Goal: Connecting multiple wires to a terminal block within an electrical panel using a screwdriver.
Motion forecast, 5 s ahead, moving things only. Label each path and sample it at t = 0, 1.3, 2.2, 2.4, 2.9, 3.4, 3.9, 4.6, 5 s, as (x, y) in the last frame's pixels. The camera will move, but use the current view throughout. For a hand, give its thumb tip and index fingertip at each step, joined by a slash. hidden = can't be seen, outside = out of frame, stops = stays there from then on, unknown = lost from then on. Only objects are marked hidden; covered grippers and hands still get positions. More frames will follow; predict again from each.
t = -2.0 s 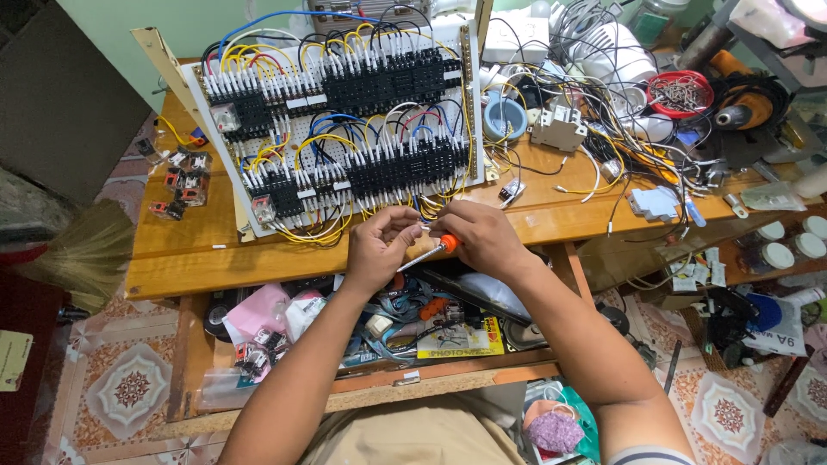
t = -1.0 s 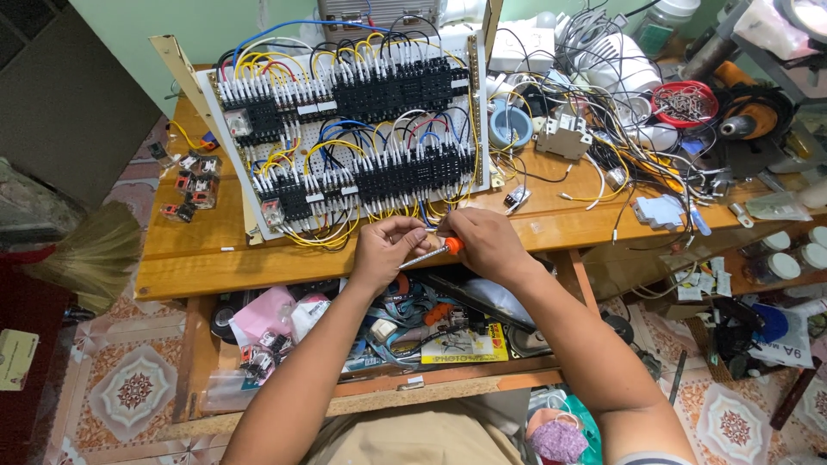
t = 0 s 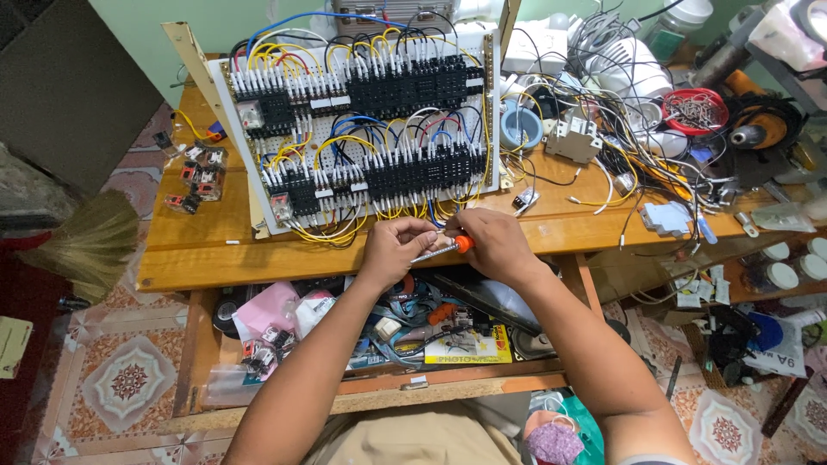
orange and blue screwdriver: (461, 244) (463, 245) (475, 236) (472, 243) (473, 243) (471, 233) (486, 219) (521, 201) (513, 208)
short yellow wire: (442, 230) (438, 230) (444, 228) (447, 233) (450, 235) (433, 223) (448, 225) (429, 114) (430, 15)
left hand: (432, 234)/(432, 225) (431, 228)/(429, 216) (435, 231)/(433, 221) (440, 238)/(439, 230) (446, 253)/(448, 244) (420, 224)/(422, 218) (443, 238)/(440, 232) (415, 140)/(418, 140) (413, 46)/(407, 48)
right hand: (451, 239)/(456, 231) (447, 230)/(450, 227) (462, 230)/(461, 224) (461, 234)/(458, 232) (454, 233)/(452, 227) (441, 245)/(446, 238) (456, 218)/(460, 213) (499, 183)/(502, 182) (491, 194)/(498, 191)

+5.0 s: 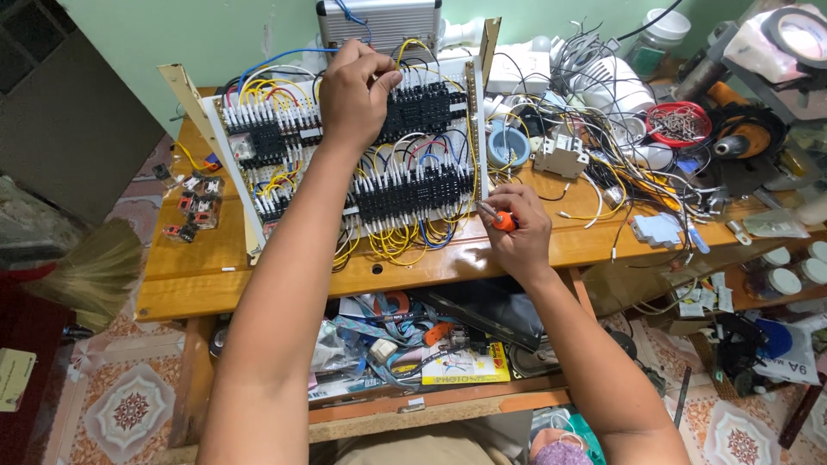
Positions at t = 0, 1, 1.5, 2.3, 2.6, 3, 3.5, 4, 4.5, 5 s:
orange and blue screwdriver: (503, 221) (498, 222) (498, 223) (495, 225) (494, 226) (495, 227) (487, 170) (450, 124) (433, 111) (423, 100)
short yellow wire: (413, 41) (419, 57) (419, 55) (423, 51) (420, 55) stops
right hand: (481, 208)/(487, 204) (476, 210)/(482, 206) (475, 210)/(482, 208) (474, 211)/(479, 209) (474, 211)/(479, 211) (473, 213)/(478, 212) (481, 190)/(489, 170) (453, 138)/(459, 119) (445, 127)/(439, 111) (428, 105)/(433, 89)

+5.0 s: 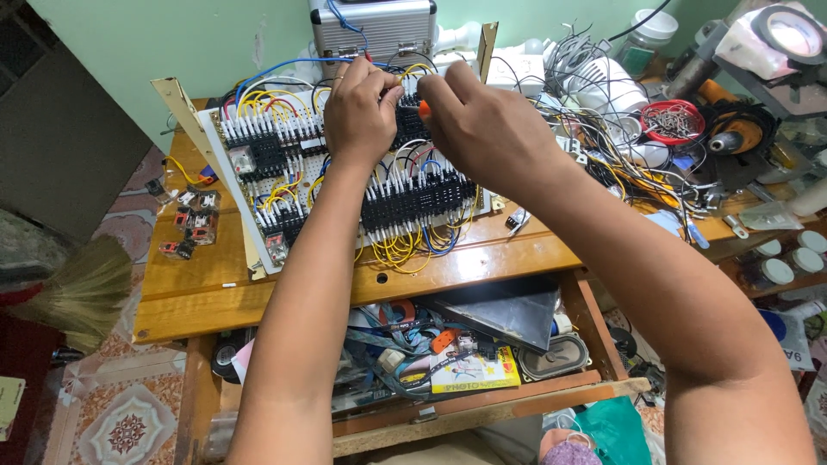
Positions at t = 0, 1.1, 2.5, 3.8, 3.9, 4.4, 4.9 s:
orange and blue screwdriver: (425, 110) (417, 117) (522, 210) (526, 219) stops
left hand: (400, 85)/(395, 88) (399, 86)/(394, 90) (445, 83)/(433, 71) (429, 82)/(431, 62) stops
right hand: (431, 114)/(436, 98) (425, 116)/(421, 103) (541, 211)/(547, 212) (545, 218)/(552, 220) stops

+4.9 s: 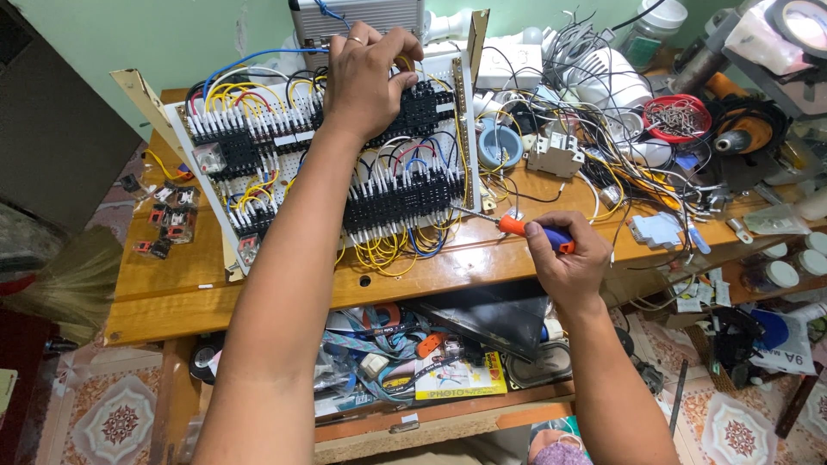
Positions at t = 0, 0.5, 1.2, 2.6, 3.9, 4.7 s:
orange and blue screwdriver: (513, 226) (506, 225) (462, 111) (427, 111) (585, 196) (574, 201)
left hand: (417, 79)/(415, 58) (415, 80)/(414, 60) (417, 80)/(415, 67) (415, 80)/(413, 68) (384, 68)/(391, 58) (380, 64)/(389, 52)
right hand: (532, 225)/(540, 227) (527, 226)/(533, 224) (475, 125)/(478, 116) (431, 108)/(440, 111) (612, 182)/(611, 190) (558, 214)/(570, 199)

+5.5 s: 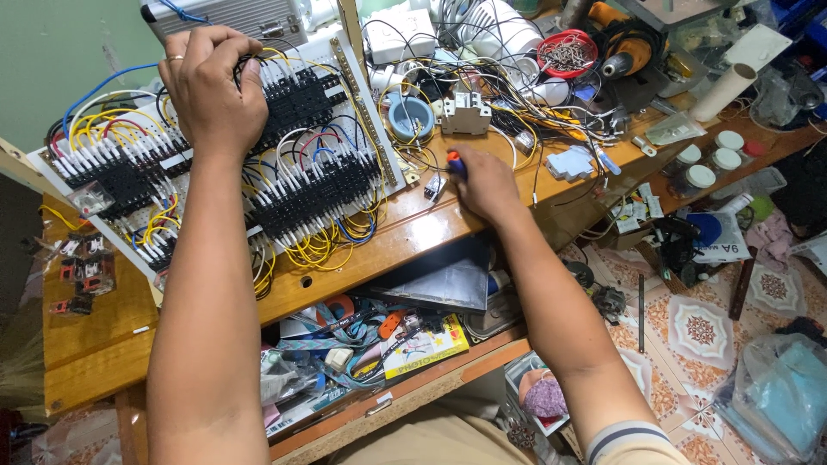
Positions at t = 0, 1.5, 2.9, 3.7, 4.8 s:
orange and blue screwdriver: (456, 164) (475, 172) (456, 190) stops
thin black wire: (437, 164) (439, 132) (431, 141) (332, 40) (334, 43)
left hand: (253, 64)/(260, 50) (398, 152)/(397, 154) (410, 172)/(409, 166) (267, 67)/(262, 71) (268, 69)/(261, 70)
right hand: (455, 176)/(452, 149) (448, 170)/(450, 155) (426, 192)/(430, 190) (431, 185)/(435, 171) (427, 188)/(431, 182)

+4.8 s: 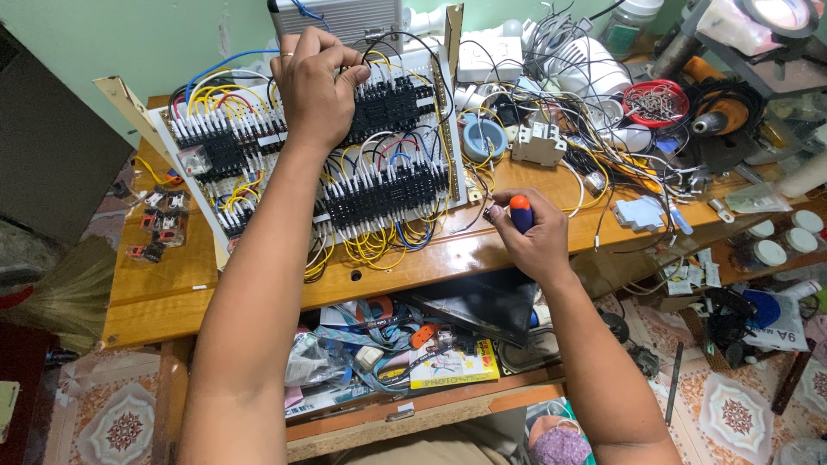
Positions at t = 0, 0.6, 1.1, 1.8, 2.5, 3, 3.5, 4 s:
orange and blue screwdriver: (519, 213) (517, 213) (517, 213) (516, 214) (522, 211) (419, 129) (396, 116) (386, 108)
right hand: (492, 208)/(496, 202) (491, 209)/(494, 205) (490, 210)/(493, 205) (489, 210)/(492, 207) (498, 212)/(504, 195) (430, 149)/(438, 136) (404, 134)/(410, 122) (384, 119)/(402, 107)

